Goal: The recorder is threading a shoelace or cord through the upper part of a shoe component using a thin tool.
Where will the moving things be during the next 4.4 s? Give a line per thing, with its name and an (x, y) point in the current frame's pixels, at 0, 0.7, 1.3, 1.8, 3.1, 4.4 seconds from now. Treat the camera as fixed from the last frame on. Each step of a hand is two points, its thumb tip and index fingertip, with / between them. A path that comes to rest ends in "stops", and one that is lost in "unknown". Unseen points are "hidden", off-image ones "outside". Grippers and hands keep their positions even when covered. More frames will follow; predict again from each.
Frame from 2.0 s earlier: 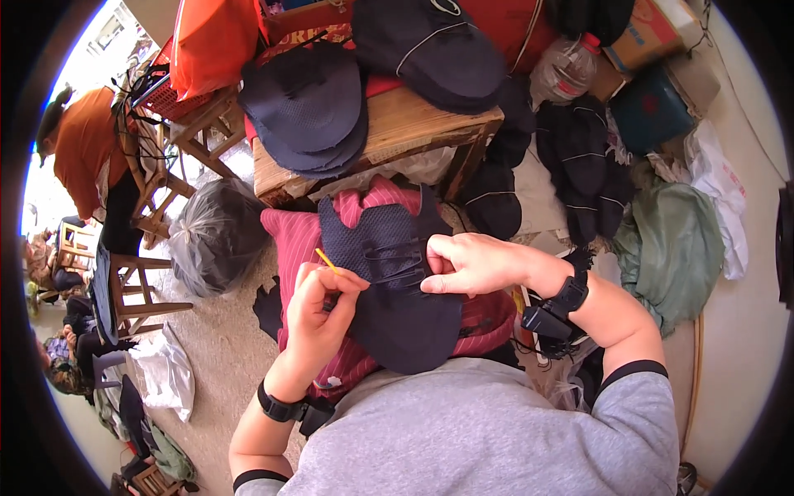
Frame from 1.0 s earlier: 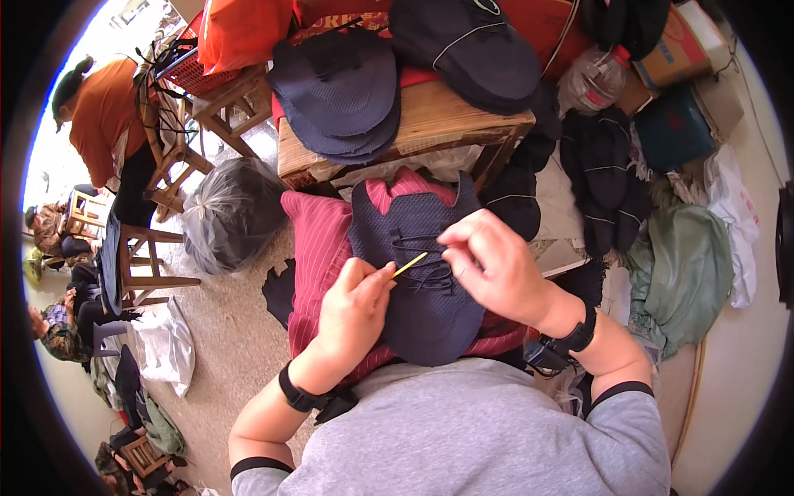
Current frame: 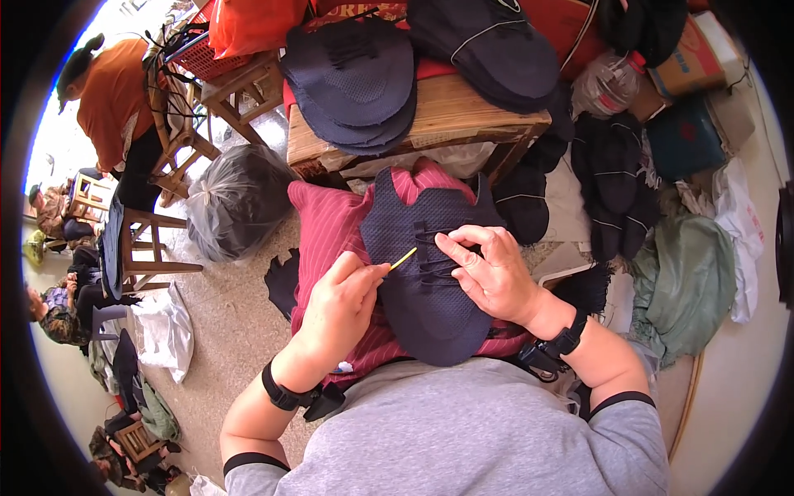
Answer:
yellow lacing needle: (402, 259) (399, 258) (398, 256) (424, 249) (430, 252) (466, 220)
left hand: (374, 282)/(386, 269) (368, 272)/(381, 263) (373, 266)/(383, 258) (399, 256)/(400, 249) (412, 268)/(406, 249) (421, 265)/(405, 255)
right hand: (458, 273)/(439, 240) (457, 274)/(437, 241) (458, 273)/(438, 241) (452, 264)/(440, 240) (451, 254)/(471, 249) (444, 235)/(447, 226)

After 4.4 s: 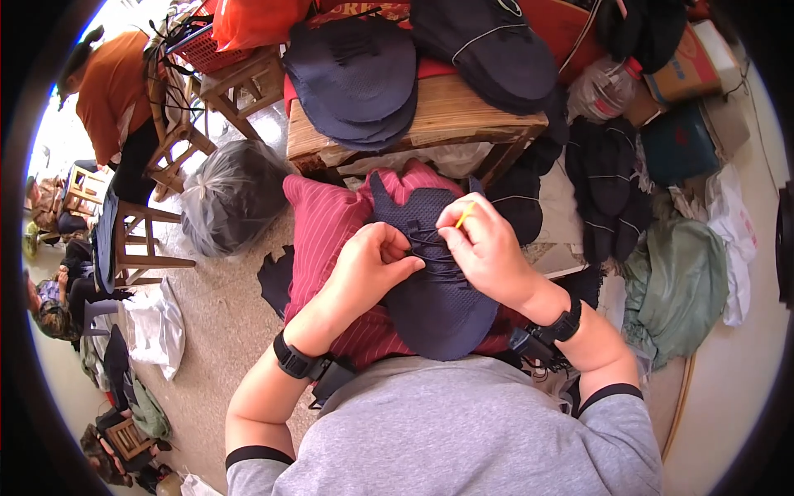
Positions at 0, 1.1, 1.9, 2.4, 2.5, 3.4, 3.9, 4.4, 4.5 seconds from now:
yellow lacing needle: (463, 217) (495, 219) (486, 219) (480, 217) (479, 216) (447, 217) (454, 228) (456, 242) (457, 239)
left hand: (417, 261)/(401, 251) (410, 257)/(399, 247) (382, 254)/(383, 227) (382, 264)/(392, 231) (391, 265)/(405, 232) (409, 274)/(436, 240) (414, 276)/(442, 238) stops
right hand: (441, 231)/(445, 223) (463, 223)/(457, 217) (479, 222)/(468, 228) (473, 225)/(463, 227) (470, 229)/(461, 229) (457, 245)/(458, 232) (471, 257)/(475, 252) (484, 268)/(484, 258) (483, 257)/(484, 249)

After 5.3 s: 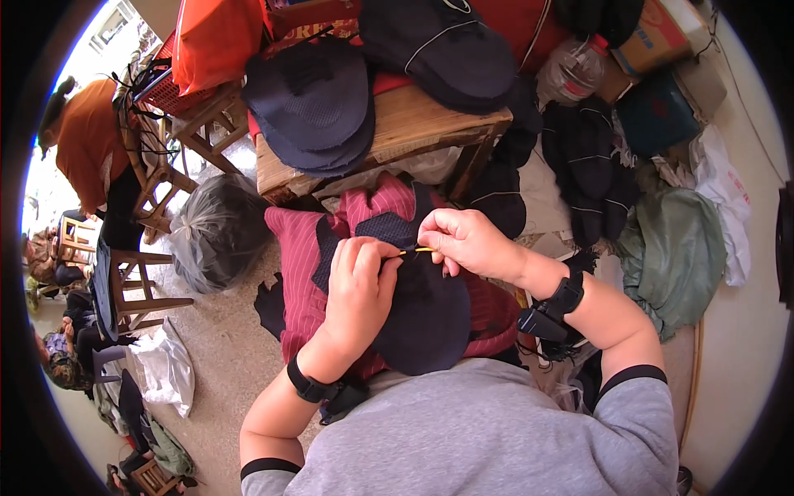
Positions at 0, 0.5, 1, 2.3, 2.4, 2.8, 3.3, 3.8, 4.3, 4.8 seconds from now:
yellow lacing needle: (419, 249) (403, 255) (403, 259) (392, 281) (392, 283) (377, 300) (359, 269) (397, 250) (398, 243) (384, 246)
dark navy shoelace: (416, 270) (410, 271) (413, 271) (410, 292) (411, 293) (400, 286) (399, 280) (417, 273) (417, 269) (410, 269)
left hand: (390, 261)/(391, 253) (385, 270)/(376, 264) (393, 282)/(377, 286) (385, 304)/(371, 314) (384, 304)/(371, 314) (372, 320)/(361, 328) (352, 287)/(353, 283) (401, 266)/(394, 259) (400, 263)/(391, 261) (387, 267)/(380, 263)
right hand: (420, 237)/(422, 244) (416, 230)/(420, 236) (410, 231)/(417, 238) (411, 274)/(418, 263) (411, 275)/(419, 263) (419, 258)/(419, 252) (442, 253)/(440, 253) (434, 245)/(440, 230) (423, 248)/(420, 241) (431, 249)/(432, 242)

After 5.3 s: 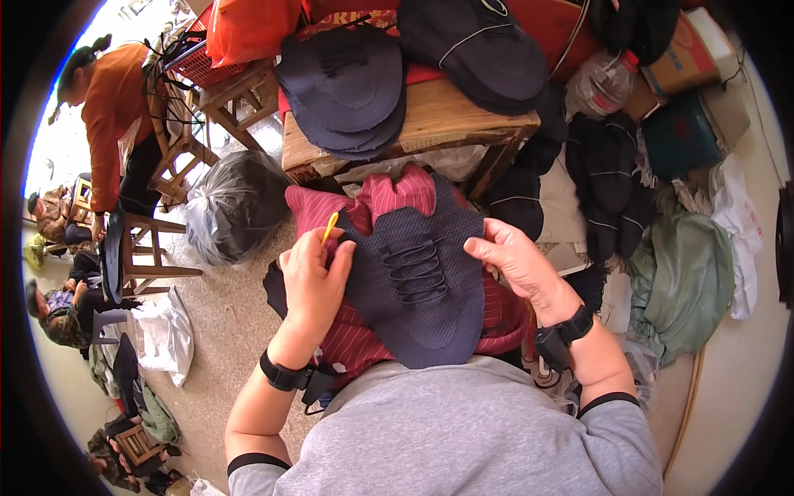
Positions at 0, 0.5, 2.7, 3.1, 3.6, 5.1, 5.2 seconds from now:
navy knit shoe upper: (416, 275) (439, 257) (428, 267) stops
yellow lacing needle: (330, 228) (380, 227) (404, 254) (392, 254) (398, 254) (404, 281) (401, 270)
left hand: (351, 248)/(337, 235) (399, 259)/(381, 235) (404, 272)/(397, 263) (400, 271)/(387, 263) (406, 274)/(389, 272) (412, 302)/(398, 290) (413, 293)/(394, 284)
right hand: (466, 236)/(461, 232) (483, 229)/(493, 214) (471, 227)/(470, 239) (479, 223)/(483, 239) (481, 243)/(493, 230) (466, 284)/(473, 268) (465, 279)/(474, 263)

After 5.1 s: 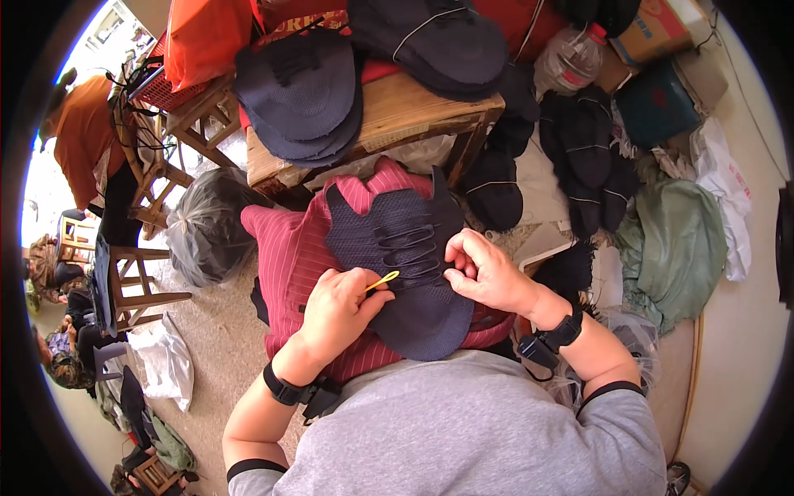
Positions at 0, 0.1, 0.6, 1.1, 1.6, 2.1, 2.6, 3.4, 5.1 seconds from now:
navy knit shoe upper: (406, 265) (408, 265) (401, 261) (339, 134) (308, 84) stops
yellow lacing needle: (382, 281) (378, 271) (338, 249) (235, 288) (279, 350) (297, 328) (293, 323) (262, 325) (353, 247)
navy knit shoe upper: (258, 300) (258, 300) (258, 300) (258, 300) (258, 300) (253, 295) (257, 299) (257, 301) (377, 254)
dark navy shoelace: (408, 254) (408, 254) (405, 251) (348, 141) (305, 66) stops
left hand: (393, 301)/(377, 291) (392, 293)/(373, 286) (338, 266)/(339, 265) (241, 293)/(247, 289) (278, 343)/(283, 346) (302, 319)/(297, 332) (296, 322)/(289, 329) (267, 321)/(265, 325) (366, 257)/(378, 244)
right hand: (447, 277)/(452, 260) (445, 272)/(452, 255) (452, 255)/(458, 248) (412, 112)/(399, 87) (376, 131)/(370, 87) (400, 175)/(396, 162) (396, 177)/(387, 174) (514, 256)/(514, 250) (383, 262)/(374, 255)

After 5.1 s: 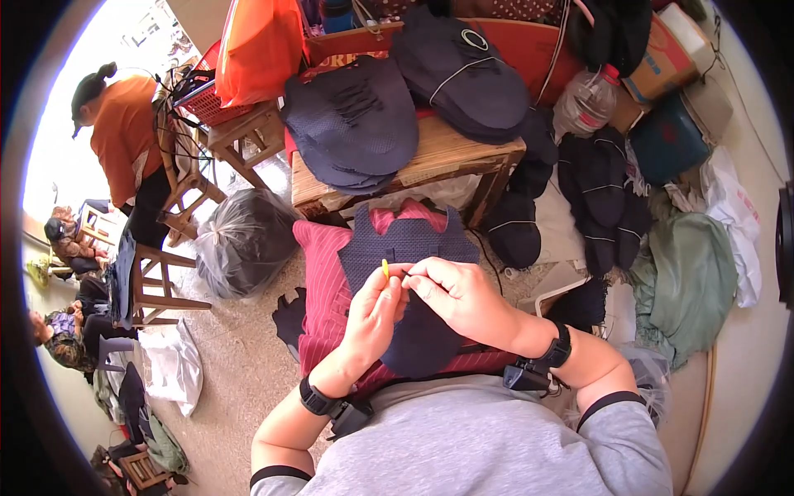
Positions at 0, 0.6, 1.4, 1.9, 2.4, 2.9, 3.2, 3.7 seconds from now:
yellow lacing needle: (386, 269) (405, 278) (434, 270) (441, 268) (429, 275) (443, 291) (451, 300) (441, 296)
left hand: (398, 279)/(409, 268) (408, 287)/(415, 291) (432, 290)/(429, 265) (434, 279)/(424, 275) (417, 291)/(412, 285) (415, 298)/(411, 289) (432, 313)/(430, 306) (427, 309)/(426, 285)
right hand: (415, 282)/(406, 276) (413, 277)/(417, 283) (432, 274)/(427, 270) (449, 255)/(443, 255) (435, 274)/(427, 266) (432, 282)/(421, 279) (446, 274)/(436, 275) (462, 297)/(464, 292)

